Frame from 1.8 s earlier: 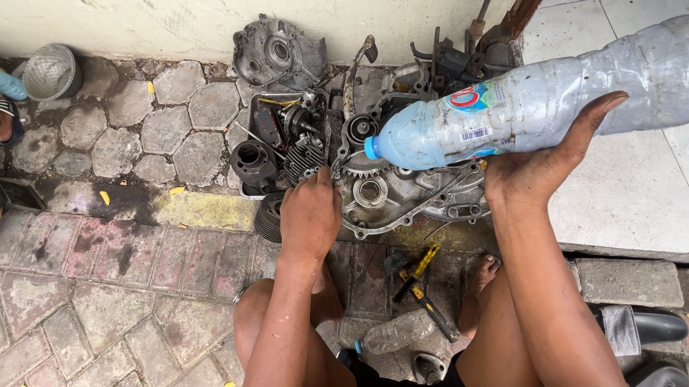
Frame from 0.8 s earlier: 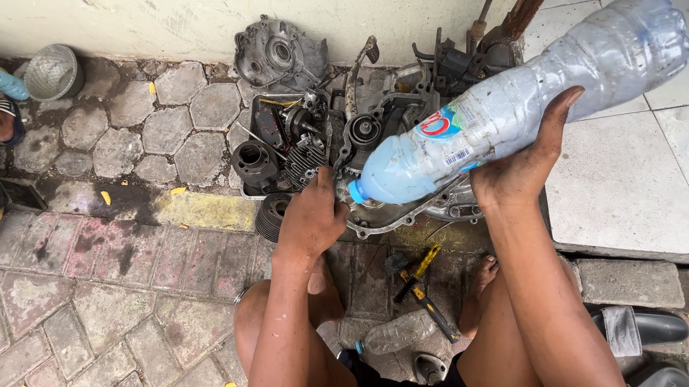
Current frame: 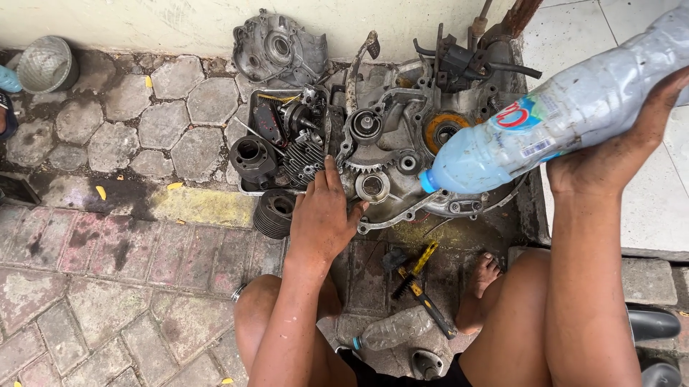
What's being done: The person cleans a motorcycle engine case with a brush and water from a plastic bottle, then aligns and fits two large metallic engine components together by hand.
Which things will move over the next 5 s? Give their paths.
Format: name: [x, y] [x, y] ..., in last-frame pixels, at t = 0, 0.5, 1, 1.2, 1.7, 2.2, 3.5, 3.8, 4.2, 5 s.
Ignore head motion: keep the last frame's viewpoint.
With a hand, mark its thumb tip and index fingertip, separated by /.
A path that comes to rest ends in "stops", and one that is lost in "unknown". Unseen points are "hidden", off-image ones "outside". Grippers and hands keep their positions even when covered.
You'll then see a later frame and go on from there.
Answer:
large plastic water bottle with blue cap and label: [565, 110] [595, 123] [614, 134] [623, 137] [632, 139] [497, 223] [390, 268] [349, 244] [312, 228] [330, 209]
left hand: [368, 203]/[327, 156] [367, 203]/[328, 159] [370, 204]/[327, 160] [369, 205]/[326, 157] [369, 201]/[336, 153] [478, 310]/[463, 216] [395, 272]/[383, 246] [352, 251]/[337, 236] [317, 230]/[295, 218] [347, 230]/[314, 197]
right hand: [683, 85]/[645, 42] outside/[662, 65] outside outside outside/[674, 98] [577, 186]/[506, 174] [464, 285]/[468, 257] [495, 236]/[504, 210] [475, 234]/[487, 207] [459, 221]/[482, 215]

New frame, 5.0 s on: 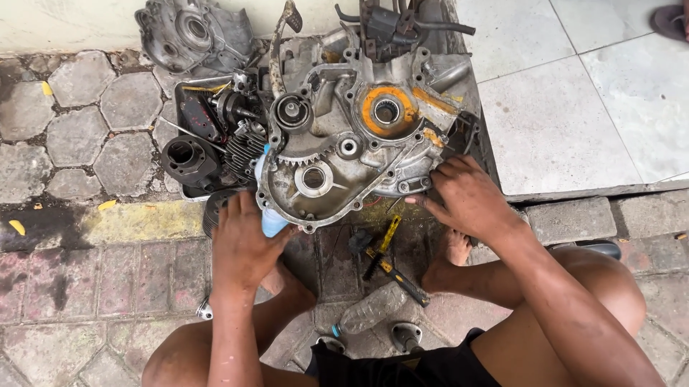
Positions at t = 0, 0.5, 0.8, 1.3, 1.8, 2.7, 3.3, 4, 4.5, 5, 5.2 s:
large plastic water bottle with blue cap and label: [271, 210] [284, 172] stops
metal crankcase half with gear and orange bearing ring: [366, 138] [367, 138] [365, 137] [370, 137] [367, 181] [356, 230] [360, 240] [351, 192] [355, 205] [363, 207] [363, 210]
left hand: [295, 229]/[254, 198] [337, 240]/[275, 155] [271, 168]/[265, 166] [278, 183]/[277, 174] [268, 231]/[268, 254] [260, 282]/[259, 258] [295, 256]/[297, 260] [307, 177]/[300, 186] [351, 209]/[312, 196] [358, 230]/[326, 195] [357, 234]/[337, 192]
right hand: [410, 199]/[433, 189] [408, 195]/[437, 191] [409, 196]/[441, 198] [417, 199]/[445, 200] [414, 256]/[448, 251] [401, 302]/[431, 290] [393, 262]/[421, 261] [363, 202]/[391, 212] [366, 220]/[392, 226] [399, 226]/[396, 211] [404, 239]/[392, 228]

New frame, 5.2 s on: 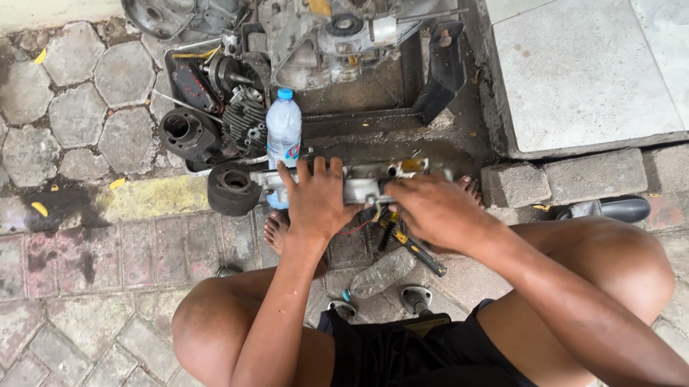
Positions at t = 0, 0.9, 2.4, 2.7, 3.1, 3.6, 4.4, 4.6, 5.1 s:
metal crankcase half with gear and orange bearing ring: [361, 183] [322, 170] [367, 191] [358, 170] [347, 113] [358, 79] [370, 68] [375, 63] [369, 63]
left hand: [356, 208]/[333, 165] [342, 202]/[347, 170] [340, 206]/[323, 211] [339, 183]/[320, 181] [335, 99]/[302, 121] [346, 62]/[310, 83] [374, 62]/[333, 61] [380, 56]/[338, 52] [314, 37]/[285, 47]
right hand: [404, 212]/[392, 200] [350, 222]/[355, 206] [395, 201]/[421, 179] [395, 185]/[413, 180] [387, 138]/[417, 123] [379, 110]/[414, 102] [382, 88]/[415, 78] [391, 83]/[426, 69] [398, 87]/[426, 86]

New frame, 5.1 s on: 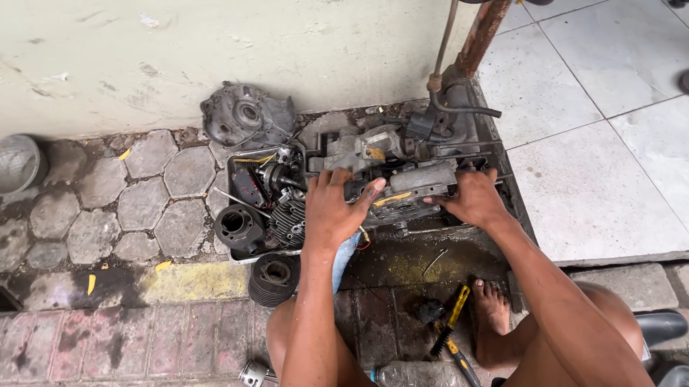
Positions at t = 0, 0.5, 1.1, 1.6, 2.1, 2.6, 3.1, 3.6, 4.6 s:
metal crankcase half with gear and orange bearing ring: [415, 191] [407, 195] [402, 194] [407, 197] [409, 193] [403, 193] [402, 193] [401, 197] [387, 198]
left hand: [382, 183]/[353, 182] [354, 210]/[339, 192] [344, 201]/[342, 183] [348, 202]/[348, 183] [352, 201]/[352, 186] [343, 201]/[344, 187] [346, 201]/[341, 190] [338, 219]/[317, 211] [329, 214]/[326, 206]
right hand: [435, 205]/[458, 205] [430, 208]/[459, 210] [421, 208]/[448, 203] [425, 207]/[455, 200] [426, 204]/[453, 197] [429, 210]/[454, 217] [426, 206]/[449, 210] [428, 205]/[450, 208] [416, 210]/[435, 206]

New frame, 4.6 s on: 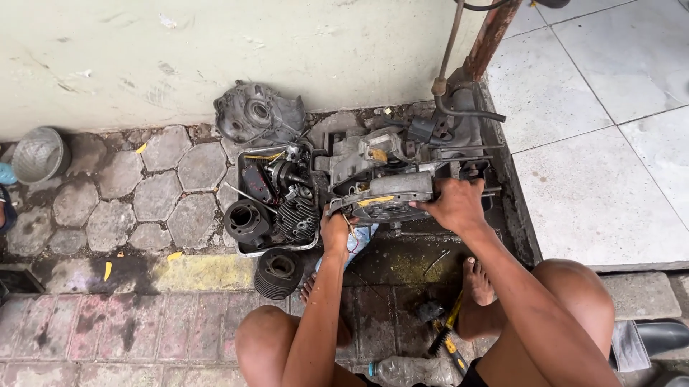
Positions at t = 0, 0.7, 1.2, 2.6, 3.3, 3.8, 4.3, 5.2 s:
metal crankcase half with gear and orange bearing ring: [392, 198] [389, 203] [404, 197] [400, 200] [407, 206] [413, 211] [413, 222] [407, 231]
left hand: [336, 212]/[333, 204] [337, 215]/[325, 207] [338, 206]/[342, 195] [340, 210]/[342, 202] [347, 206]/[350, 199] [351, 199]/[351, 193] [351, 199]/[351, 193] [345, 215]/[346, 206]
right hand: [419, 210]/[438, 207] [422, 216]/[443, 217] [439, 209]/[463, 213] [436, 213]/[458, 213] [443, 228]/[475, 239] [458, 236]/[479, 224] [456, 250]/[483, 235] [482, 222]/[458, 208]

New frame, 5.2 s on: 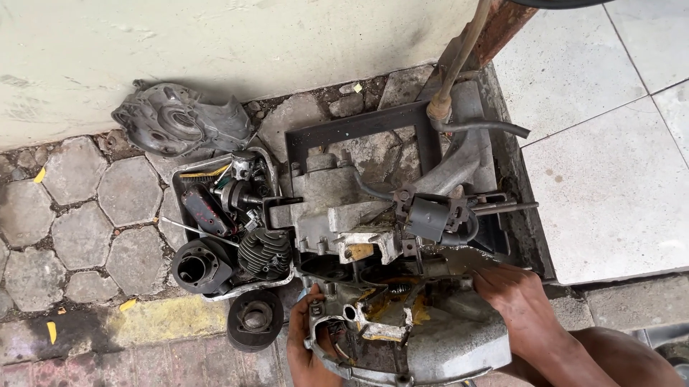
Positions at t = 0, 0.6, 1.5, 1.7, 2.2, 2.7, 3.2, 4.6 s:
metal crankcase half with gear and orange bearing ring: [409, 328] [407, 328] [399, 310] [400, 301] [398, 285] [415, 291] [417, 290] [402, 283]
left hand: [323, 316]/[323, 301] [310, 314]/[319, 299] [311, 324]/[318, 294] [325, 345]/[311, 294] [329, 311]/[324, 265] [327, 325]/[323, 280] [340, 307]/[332, 282] [319, 303]/[318, 261]
right hand: [501, 292]/[470, 275] [492, 296]/[468, 285] [465, 300]/[490, 308] [474, 294]/[495, 298] [464, 294]/[491, 294] [464, 290]/[468, 267] [482, 288]/[481, 254] [444, 329]/[480, 290]

